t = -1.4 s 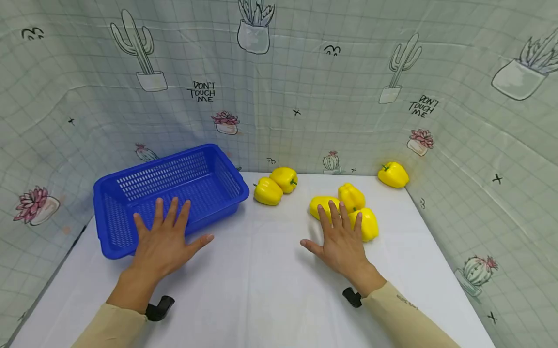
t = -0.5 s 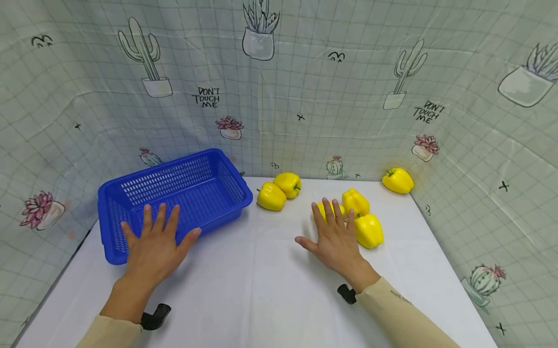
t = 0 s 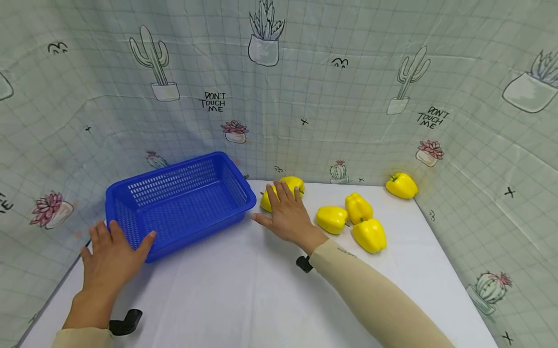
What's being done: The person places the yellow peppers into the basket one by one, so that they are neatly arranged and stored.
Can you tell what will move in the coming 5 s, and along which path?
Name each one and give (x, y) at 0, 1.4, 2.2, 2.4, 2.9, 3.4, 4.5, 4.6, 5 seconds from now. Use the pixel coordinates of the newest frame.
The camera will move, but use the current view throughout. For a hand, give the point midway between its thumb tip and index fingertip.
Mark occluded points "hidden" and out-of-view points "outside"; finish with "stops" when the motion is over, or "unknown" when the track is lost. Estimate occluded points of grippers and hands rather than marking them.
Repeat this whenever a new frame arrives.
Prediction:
blue plastic basket: (180, 205) (227, 224) stops
left hand: (137, 225) (176, 235) stops
right hand: (263, 200) (279, 247) (278, 245) (279, 245) (304, 235) (364, 235) (370, 233) stops

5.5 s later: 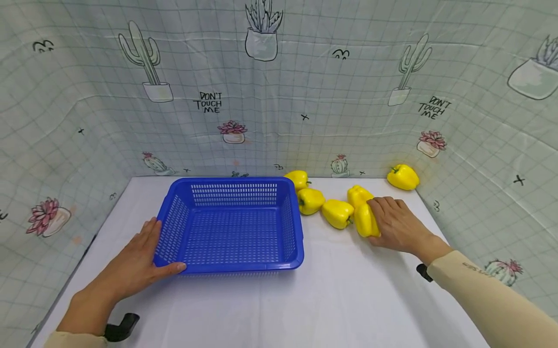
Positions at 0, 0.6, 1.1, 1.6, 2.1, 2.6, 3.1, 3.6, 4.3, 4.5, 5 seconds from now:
yellow bell pepper: (367, 220) (357, 212) (339, 204) (307, 194) (256, 188) (216, 200) (201, 208) (198, 212) (196, 212) stops
right hand: (368, 220) (359, 213) (340, 205) (307, 193) (258, 188) (220, 202) (205, 209) (203, 213) stops

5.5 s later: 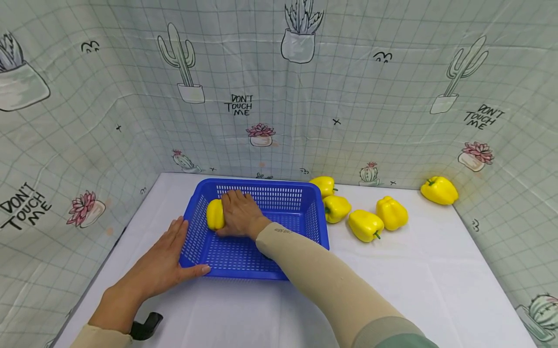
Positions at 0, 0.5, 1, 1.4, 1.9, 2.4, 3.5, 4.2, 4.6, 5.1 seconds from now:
yellow bell pepper: (365, 225) (365, 225) (365, 225) (364, 224) (364, 224) (367, 238) (371, 237) (365, 213) (323, 187) (257, 194)
right hand: (224, 216) (229, 212) (264, 196) (324, 200) (366, 225) (371, 229) (372, 235) (365, 215) (324, 189) (261, 194)

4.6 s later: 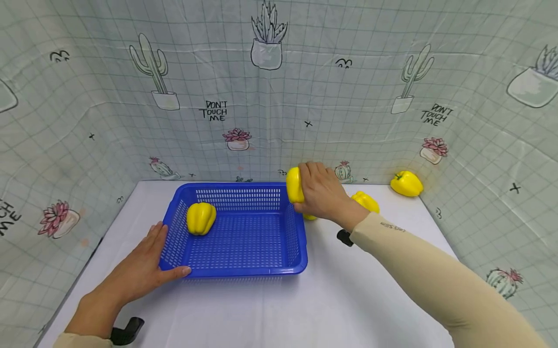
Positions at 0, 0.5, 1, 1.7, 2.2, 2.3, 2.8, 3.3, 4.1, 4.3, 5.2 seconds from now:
yellow bell pepper: (296, 185) (234, 194) (233, 210) (228, 218) (229, 217) stops
right hand: (299, 187) (239, 195) (238, 212) (233, 219) (234, 218) (234, 218) (235, 216) (238, 214) (278, 185) (298, 184) (316, 206)

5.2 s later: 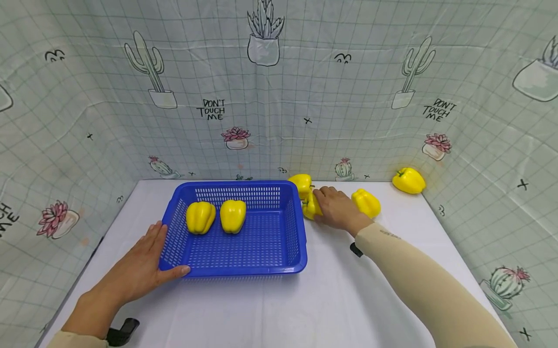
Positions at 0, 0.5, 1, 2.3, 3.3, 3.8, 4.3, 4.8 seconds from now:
yellow bell pepper: (312, 205) (323, 211) (324, 213) (327, 213) (291, 181) (264, 201) (264, 208) (261, 209)
right hand: (316, 205) (324, 212) (328, 210) (327, 214) (294, 183) (268, 202) (267, 209) (264, 210)

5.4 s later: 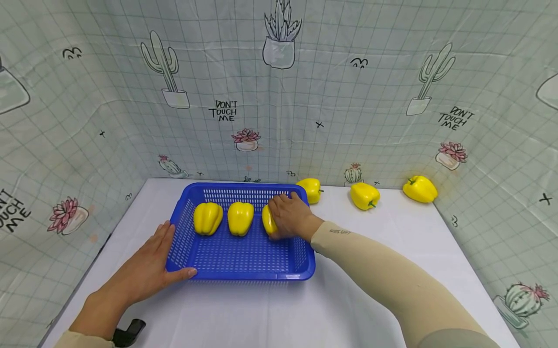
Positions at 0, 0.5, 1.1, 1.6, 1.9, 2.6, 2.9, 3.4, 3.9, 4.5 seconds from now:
right hand: (274, 220) (274, 220) (274, 220) (271, 217) (275, 209) (341, 185) (363, 192) (366, 195) (365, 198) (361, 202)

